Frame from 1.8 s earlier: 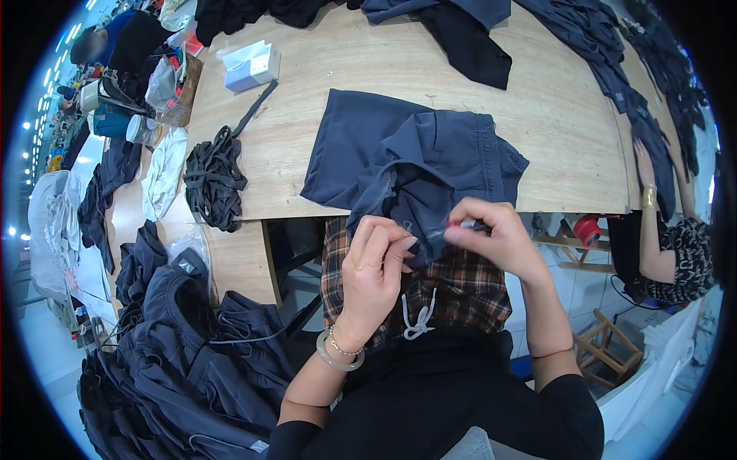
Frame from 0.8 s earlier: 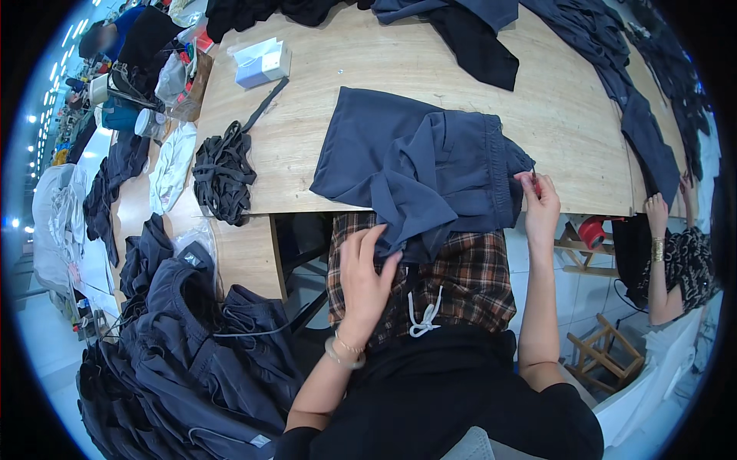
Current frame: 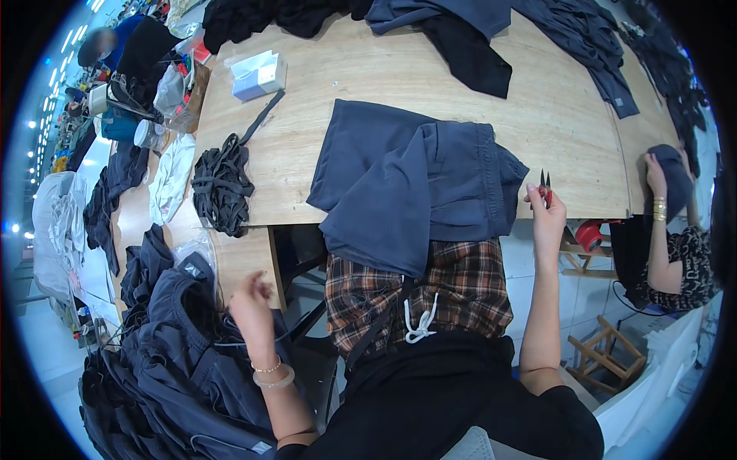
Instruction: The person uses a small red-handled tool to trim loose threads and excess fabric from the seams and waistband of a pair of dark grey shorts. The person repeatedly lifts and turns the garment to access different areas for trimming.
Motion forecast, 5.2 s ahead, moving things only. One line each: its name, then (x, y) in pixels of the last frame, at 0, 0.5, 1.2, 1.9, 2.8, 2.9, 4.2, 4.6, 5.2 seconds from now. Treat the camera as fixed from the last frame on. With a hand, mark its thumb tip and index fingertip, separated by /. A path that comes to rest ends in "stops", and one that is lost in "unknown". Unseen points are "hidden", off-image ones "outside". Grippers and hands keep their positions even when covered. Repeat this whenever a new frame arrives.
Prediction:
red-handled thread snips: (546, 191) (568, 156) hidden hidden hidden hidden (480, 167) (449, 162) (564, 128)
dark grey shorts: (415, 182) (433, 182) (378, 24) (382, 25) (629, 13) (616, 32) (596, 39) stops
dark grey shorts: (443, 11) (443, 11) (443, 11) (443, 11) (443, 11) (443, 11) (394, 166) (389, 164) (392, 235)
left hand: (267, 275)/(275, 281) (376, 244)/(378, 254) (157, 106)/(176, 84) (147, 95)/(172, 72) (299, 156)/(306, 152) (330, 169)/(328, 160) (365, 196)/(338, 176) (448, 198)/(440, 189) (234, 203)/(246, 209)
right hand: (527, 185)/(525, 194) (534, 157)/(531, 149) outside unknown

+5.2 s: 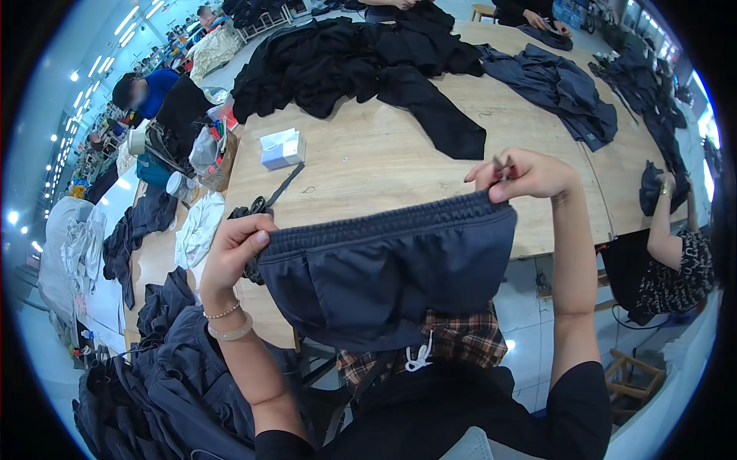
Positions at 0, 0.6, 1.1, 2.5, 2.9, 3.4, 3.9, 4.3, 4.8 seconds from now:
red-handled thread snips: (502, 170) (441, 160) (454, 236) (485, 224) (503, 265) (568, 200) (440, 170) (437, 188) (453, 236)
dark grey shorts: (389, 270) (452, 250) (423, 246) (430, 244) (393, 57) (413, 232) (427, 258) (426, 242) (425, 245)
left hand: (277, 235)/(284, 242) (438, 254)/(440, 247) (408, 245)/(411, 232) (413, 240)/(415, 221) (523, 178)/(446, 101) (353, 295)/(344, 253) (420, 253)/(418, 240) (416, 242)/(420, 232) (426, 243)/(430, 237)
right hand: (484, 205)/(484, 205) (430, 169)/(431, 166) (445, 247)/(460, 234) (463, 234)/(476, 235) (461, 265)/(437, 267) (513, 195)/(523, 187) (413, 180)/(421, 189) (431, 202)/(439, 191) (448, 243)/(459, 228)

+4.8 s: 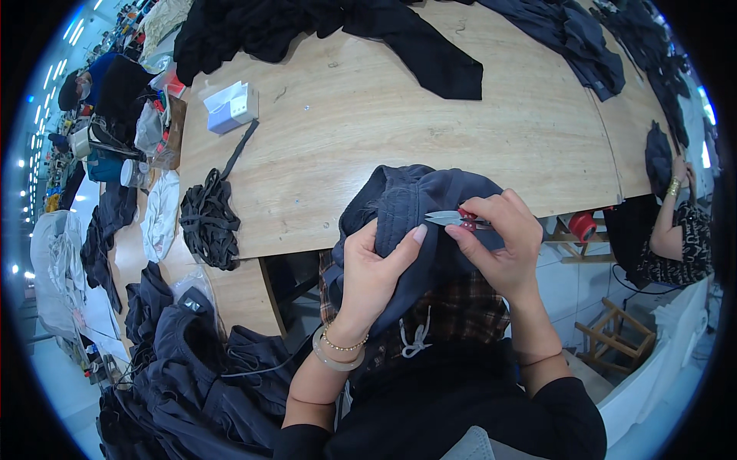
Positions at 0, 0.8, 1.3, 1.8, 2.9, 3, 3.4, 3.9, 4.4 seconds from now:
red-handled thread snips: (457, 219) (469, 206) (562, 134) (445, 221) (442, 221) (435, 215) (453, 219) (446, 215) (442, 218)
left hand: (420, 228)/(425, 218) (421, 241)/(422, 218) (414, 244)/(414, 231) (420, 246)/(416, 238) (421, 251)/(421, 232) (419, 246)/(418, 227) (413, 246)/(415, 228) (414, 246)/(417, 231) (399, 239)/(414, 231)
right hand: (449, 227)/(466, 209) (436, 221)/(443, 191) (542, 127)/(538, 123) (444, 233)/(446, 195) (434, 225)/(428, 204) (432, 231)/(429, 206) (447, 240)/(464, 213) (443, 241)/(459, 210) (442, 243)/(455, 210)

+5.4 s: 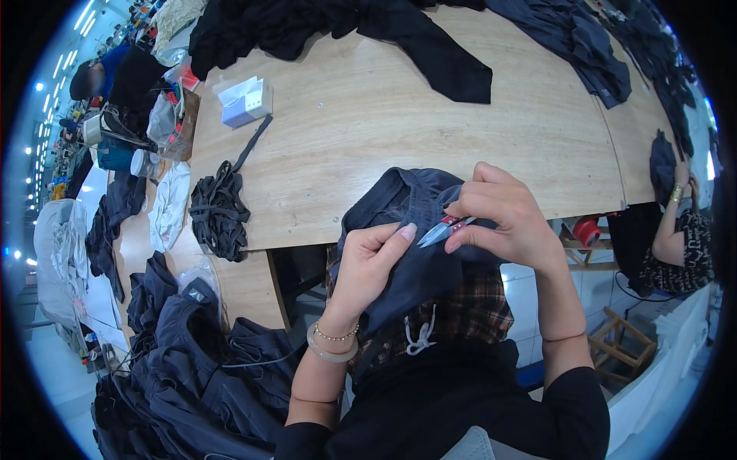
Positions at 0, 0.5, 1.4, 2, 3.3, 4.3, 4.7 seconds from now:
red-handled thread snips: (444, 229) (459, 209) (436, 215) (442, 217) (433, 213) (416, 226) (487, 157)
dark grey shorts: (419, 247) (422, 243) (418, 246) (420, 245) (420, 245) (419, 242) (422, 231)
left hand: (410, 227)/(420, 247) (413, 229)/(421, 237) (399, 234)/(403, 237) (404, 233)/(408, 237) (402, 233)/(407, 233) (391, 218)/(406, 219) (382, 216)/(397, 221)
right hand: (448, 253)/(462, 220) (436, 232)/(438, 206) (433, 229)/(439, 202) (444, 219)/(439, 200) (431, 227)/(442, 204) (412, 220)/(415, 208) (453, 167)/(449, 168)

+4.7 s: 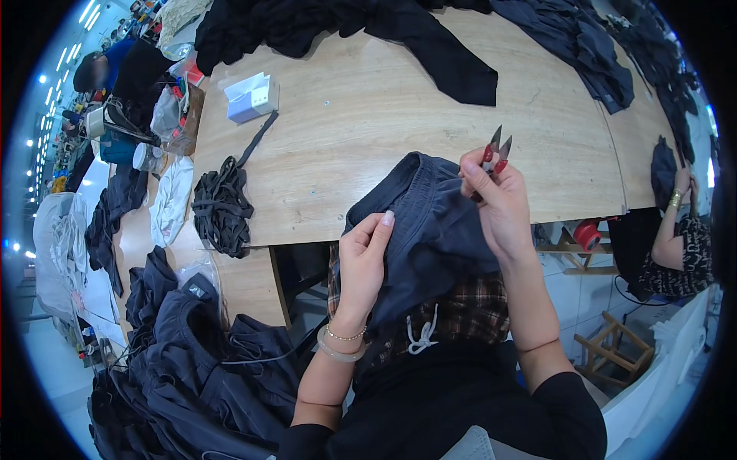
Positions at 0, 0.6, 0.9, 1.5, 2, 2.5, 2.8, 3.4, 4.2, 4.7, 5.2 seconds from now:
red-handled thread snips: (495, 159) (414, 211) (401, 198) (414, 205) (424, 175) (426, 233) (483, 184) (420, 219) (501, 86) (468, 199) (451, 212)
dark grey shorts: (428, 230) (430, 242) (426, 241) (423, 239) (423, 238) (430, 250) (430, 239) (430, 250) (426, 200) (422, 213) (423, 211)
left hand: (389, 215)/(403, 220) (395, 226)/(393, 215) (383, 218)/(381, 215) (374, 208)/(377, 213) (350, 201)/(362, 208) (411, 265)/(406, 223) (403, 248)/(390, 202) (409, 247)/(396, 201) (325, 187)/(334, 171) (386, 213)/(396, 191) (407, 206)/(399, 203)
right hand: (461, 167)/(458, 168) (413, 222)/(416, 215) (397, 208)/(407, 197) (419, 214)/(425, 198) (419, 196)/(430, 176) (429, 238)/(433, 226) (456, 194)/(457, 191) (427, 204)/(420, 197) (491, 96)/(482, 95) (446, 191)/(443, 193) (449, 206)/(447, 212)

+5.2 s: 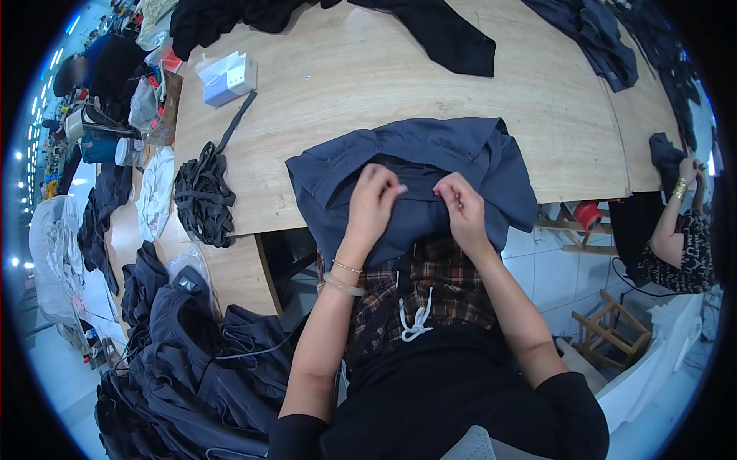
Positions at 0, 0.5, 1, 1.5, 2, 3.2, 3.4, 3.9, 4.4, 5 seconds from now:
red-handled thread snips: (444, 191) (470, 164) (485, 147) (478, 148) (472, 149) (420, 169) (425, 169) (423, 171) (420, 172) (429, 171)
left hand: (397, 185)/(389, 182) (384, 168)/(378, 169) (381, 176)/(376, 177) (309, 179)/(301, 180) (394, 193)/(390, 187) (391, 169)/(385, 169) (391, 169)/(386, 170) (391, 170)/(386, 170) (390, 170)/(385, 171) (392, 182)/(388, 174)
right hand: (443, 184)/(441, 191) (448, 161)/(440, 171) (460, 144)/(450, 157) (456, 144)/(446, 158) (450, 144)/(440, 157) (416, 177)/(426, 165) (419, 178)/(431, 166) (418, 179)/(429, 168) (416, 182)/(426, 170) (427, 179)/(440, 168)

